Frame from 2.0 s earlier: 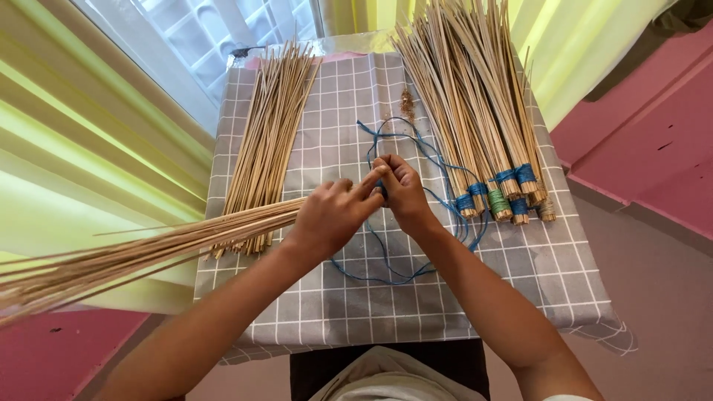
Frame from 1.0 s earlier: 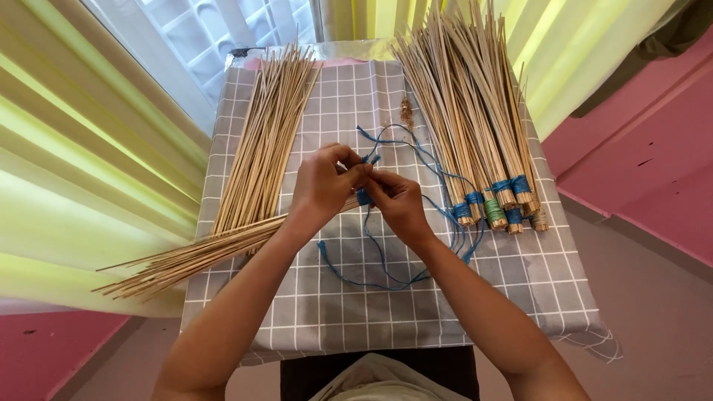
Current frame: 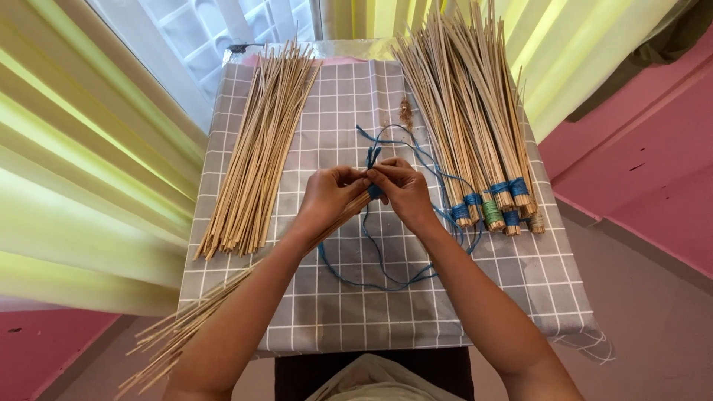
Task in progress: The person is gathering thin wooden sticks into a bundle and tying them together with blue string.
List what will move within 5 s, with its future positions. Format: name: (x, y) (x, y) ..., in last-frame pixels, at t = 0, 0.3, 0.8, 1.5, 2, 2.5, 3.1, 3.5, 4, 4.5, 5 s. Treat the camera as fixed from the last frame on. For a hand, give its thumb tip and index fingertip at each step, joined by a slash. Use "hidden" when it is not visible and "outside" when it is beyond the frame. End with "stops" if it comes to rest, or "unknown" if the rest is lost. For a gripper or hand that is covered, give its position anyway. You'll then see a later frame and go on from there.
bundle of thin wooden sticks: (247, 276) (257, 268) (270, 267) stops
blue binding string: (374, 187) (371, 185) (371, 187) (376, 188) (377, 191) (381, 194) (382, 196) stops
left hand: (367, 180)/(365, 176) (371, 180)/(367, 179) (366, 181)/(364, 179) (376, 191)/(376, 184) (377, 193)/(374, 192) (379, 191)/(379, 189) stops
right hand: (370, 171)/(366, 164) (368, 174)/(371, 168) (369, 172)/(372, 169) (373, 178)/(369, 170) (367, 178)/(366, 169) (367, 178)/(365, 170) (388, 188)/(372, 183) (386, 186)/(384, 190) (387, 184)/(389, 188) (392, 181)/(383, 171) (390, 190)/(388, 191)

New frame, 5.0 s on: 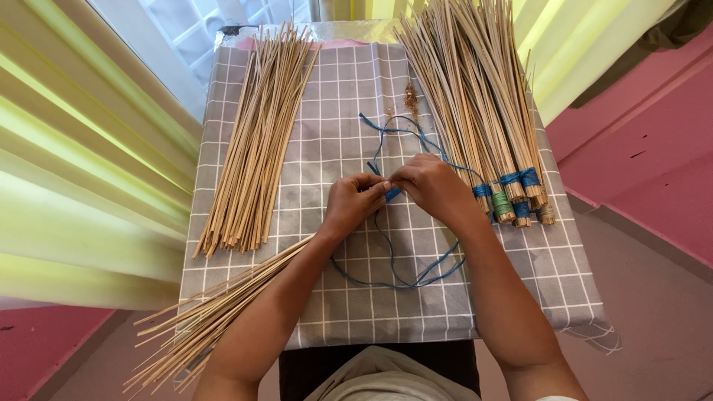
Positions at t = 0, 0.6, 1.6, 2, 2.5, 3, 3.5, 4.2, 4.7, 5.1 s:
right hand: (397, 183)/(396, 184) (399, 187)/(392, 185) (394, 188)/(391, 194) (394, 187)/(390, 193) (397, 175)/(391, 173) (396, 170)/(392, 167) (399, 167)/(398, 163) (392, 182)/(390, 178) stops

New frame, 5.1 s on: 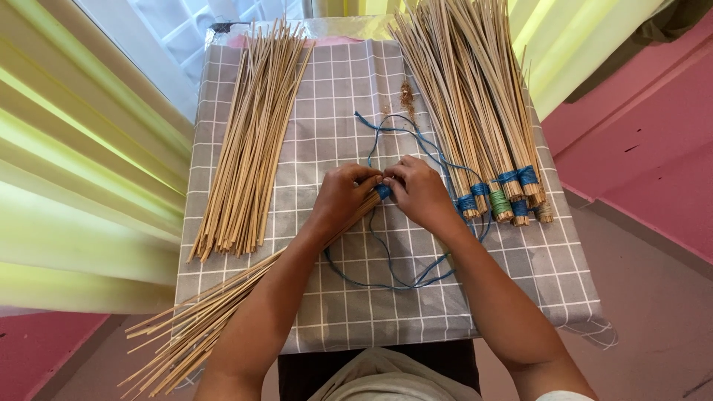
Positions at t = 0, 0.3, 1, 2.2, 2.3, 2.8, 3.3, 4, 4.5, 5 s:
right hand: (388, 181)/(385, 176) (391, 180)/(389, 176) (388, 191)/(390, 183) (394, 184)/(403, 188) (405, 173)/(406, 179) (385, 193)/(386, 182) (386, 184)/(390, 180) (391, 187)/(398, 188) (390, 193)/(398, 189) (413, 165)/(419, 180)

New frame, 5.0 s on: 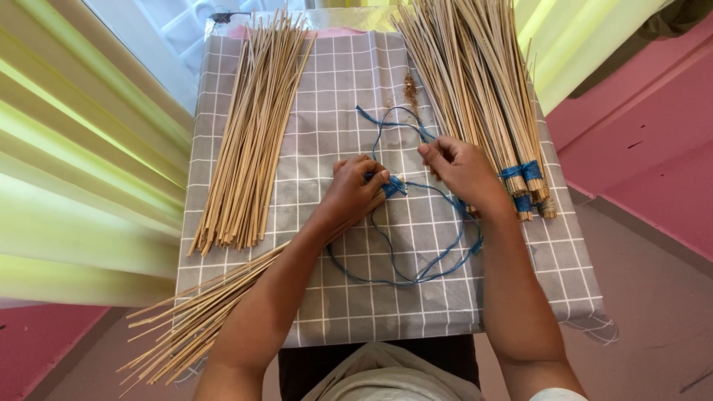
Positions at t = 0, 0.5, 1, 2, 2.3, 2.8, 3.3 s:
bundle of thin wooden sticks: (270, 260) (270, 259) (273, 260) (266, 262) (265, 264) (272, 236) (420, 111)
blue binding string: (393, 186) (388, 189) (390, 189) (393, 189) (393, 187) (433, 173) (477, 272)
left hand: (389, 173)/(386, 179) (388, 174)/(387, 178) (387, 172)/(386, 175) (378, 185)/(372, 163) (364, 221)/(349, 204) (374, 223)/(383, 201) (420, 207)/(472, 199)
right hand: (418, 159)/(423, 175) (394, 188)/(400, 188) (400, 201)/(408, 199) (419, 163)/(419, 178) (418, 149)/(419, 170) (429, 133)/(414, 161) (442, 144)/(419, 156)

